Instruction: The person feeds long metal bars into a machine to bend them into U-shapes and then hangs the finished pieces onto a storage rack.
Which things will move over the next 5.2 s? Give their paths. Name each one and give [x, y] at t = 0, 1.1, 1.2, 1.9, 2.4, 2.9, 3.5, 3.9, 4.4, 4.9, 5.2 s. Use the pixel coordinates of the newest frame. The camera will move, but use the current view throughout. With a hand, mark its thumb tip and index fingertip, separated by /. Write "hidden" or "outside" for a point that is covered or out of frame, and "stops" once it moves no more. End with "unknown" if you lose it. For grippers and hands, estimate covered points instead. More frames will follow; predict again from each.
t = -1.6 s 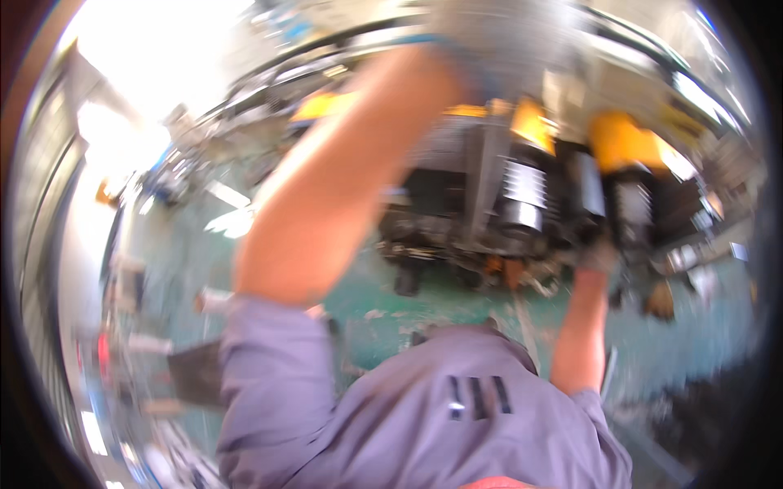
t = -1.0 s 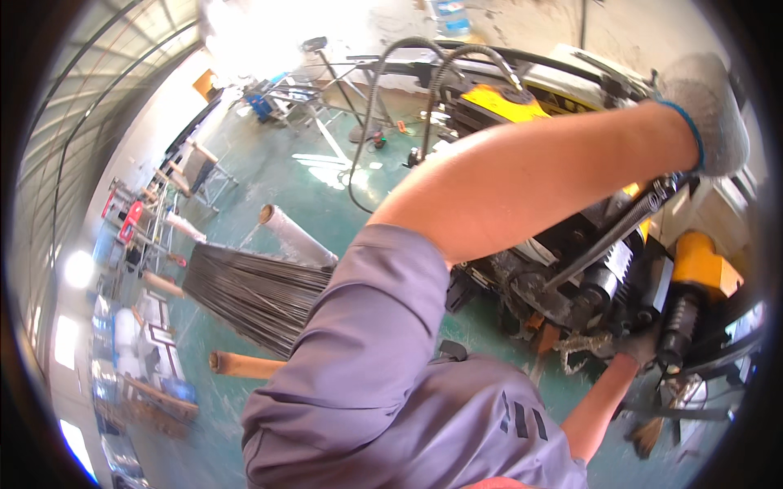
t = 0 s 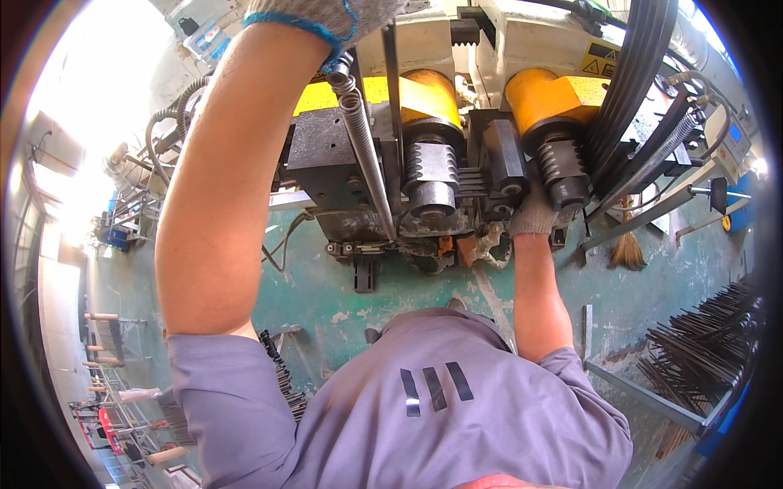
bundle of dark metal bars: [472, 182] [470, 187] [469, 188] [477, 235] [383, 362] [247, 456] outside hidden hidden hidden hidden
left hand: outside outside outside [255, 67]/[238, 81] [199, 467]/[197, 470] outside outside unknown
right hand: [531, 165]/[545, 156] [516, 179]/[517, 169] [517, 177]/[516, 167] [537, 215]/[538, 202] [471, 201]/[464, 181] [186, 354]/[168, 345] outside unknown

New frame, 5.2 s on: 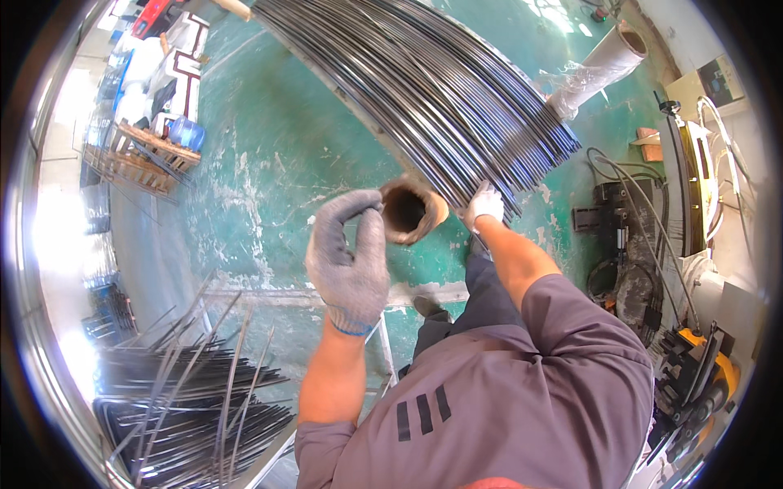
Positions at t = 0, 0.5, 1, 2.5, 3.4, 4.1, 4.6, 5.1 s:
bundle of dark metal bars: hidden [409, 137] [433, 126] [671, 387] [688, 364] [690, 354] stops
left hand: [370, 215]/[369, 200] [404, 172]/[403, 156] [507, 238]/[505, 232] [738, 273]/[740, 267] [732, 203]/[729, 212] [730, 239]/[728, 246] [729, 261]/[727, 267] [726, 286]/[722, 291]
right hand: [462, 210]/[489, 183] [481, 201]/[485, 200] [499, 196]/[507, 210] [639, 434]/[639, 429] [671, 389]/[671, 390] [673, 383]/[676, 381] [681, 397]/[684, 390] [668, 407]/[664, 399]

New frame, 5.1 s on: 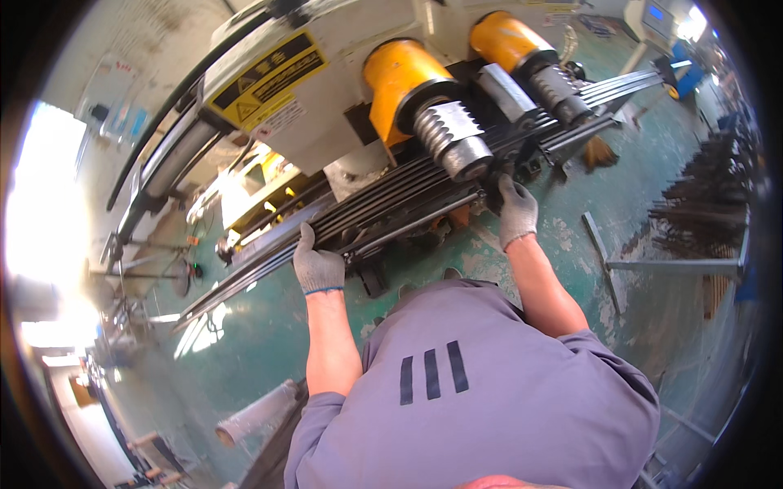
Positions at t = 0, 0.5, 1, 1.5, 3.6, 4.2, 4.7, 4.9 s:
bundle of dark metal bars: [416, 186] [407, 188] [368, 206] [333, 224] [395, 176] [395, 176] [395, 176] [405, 169]
left hand: [301, 225]/[313, 214] [274, 243]/[282, 233] [226, 288]/[233, 271] [167, 333]/[174, 327] [331, 261]/[349, 257] [317, 292]/[327, 288] [259, 282]/[275, 268] [246, 263]/[258, 242]
right hand: [505, 175]/[497, 179] [522, 209]/[518, 215] [507, 233]/[506, 240] [525, 303]/[525, 304] [514, 243]/[517, 244] [523, 270]/[525, 273] [519, 219]/[517, 216] [529, 171]/[524, 163]

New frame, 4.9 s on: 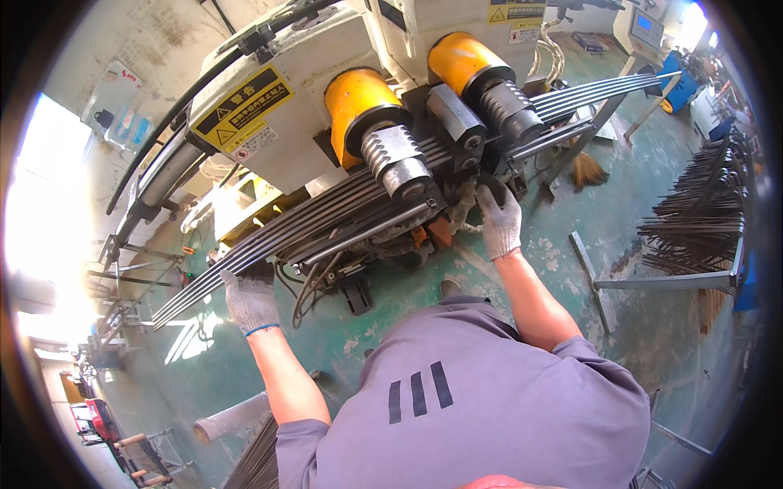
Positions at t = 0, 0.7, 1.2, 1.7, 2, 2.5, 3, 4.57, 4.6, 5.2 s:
bundle of dark metal bars: [373, 189] [444, 168] [456, 150] [457, 151] [456, 149] [458, 152] [458, 154] [432, 171] [431, 171] [430, 271]
left hand: [222, 270]/[235, 253] [172, 144]/[171, 144] [339, 13]/[334, 6] [374, 19]/[368, 13] [373, 19]/[367, 14] [373, 19]/[365, 16] [371, 21]/[362, 19] [317, 4]/[286, 41] outside/[284, 28] outside
right hand: [484, 188]/[481, 181] [486, 133]/[475, 131] [487, 114]/[477, 113] [478, 118]/[469, 117] [474, 118]/[466, 118] [470, 119]/[464, 119] [467, 123]/[462, 124] [471, 138]/[467, 131] [472, 139]/[469, 132] [446, 224]/[443, 212]

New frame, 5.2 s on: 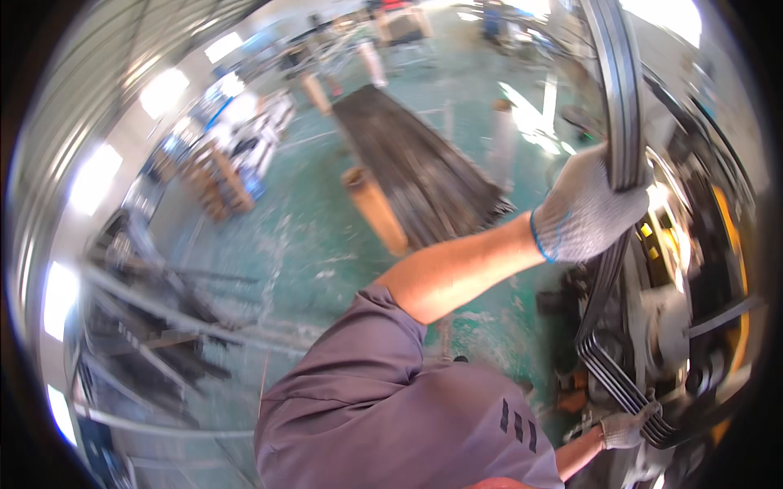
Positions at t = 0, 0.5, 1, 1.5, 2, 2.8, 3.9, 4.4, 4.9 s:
bundle of dark metal bars: [618, 385] [475, 275] [309, 169] [160, 229] hidden hidden hidden hidden hidden
bundle of dark metal bars: hidden hidden hidden hidden hidden [399, 204] [432, 259] [475, 298] [607, 351]
left hand: [649, 201]/[646, 198] [294, 235]/[290, 230] [213, 233]/[211, 233] [159, 234]/[160, 225] [249, 205]/[252, 199] [380, 199]/[384, 188] [423, 223]/[428, 228] [448, 192]/[451, 194] [602, 233]/[609, 232]
right hand: [652, 405]/[653, 406] [538, 212]/[550, 207] [328, 83]/[333, 72] [150, 168]/[148, 158] [329, 106]/[336, 96] [428, 255]/[434, 256] [477, 359]/[489, 368] [526, 483]/[532, 483] [602, 438]/[603, 437]

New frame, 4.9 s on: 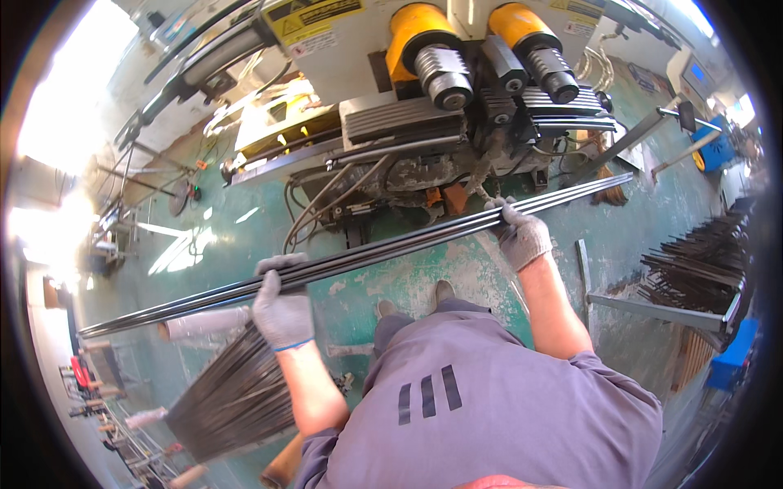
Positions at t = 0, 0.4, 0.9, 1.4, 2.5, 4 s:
bundle of dark metal bars: [410, 242] [420, 168] [421, 141] [406, 140] [399, 136] [371, 147]
left hand: [270, 277]/[269, 262] [214, 207]/[224, 202] [284, 144]/[295, 141] [260, 154]/[272, 146] [286, 149]/[301, 142] [168, 208]/[175, 200]
right hand: [509, 204]/[507, 199] [525, 124]/[525, 129] [484, 131]/[480, 126] [489, 110]/[474, 120] [493, 167]/[487, 173] [497, 257]/[495, 264]

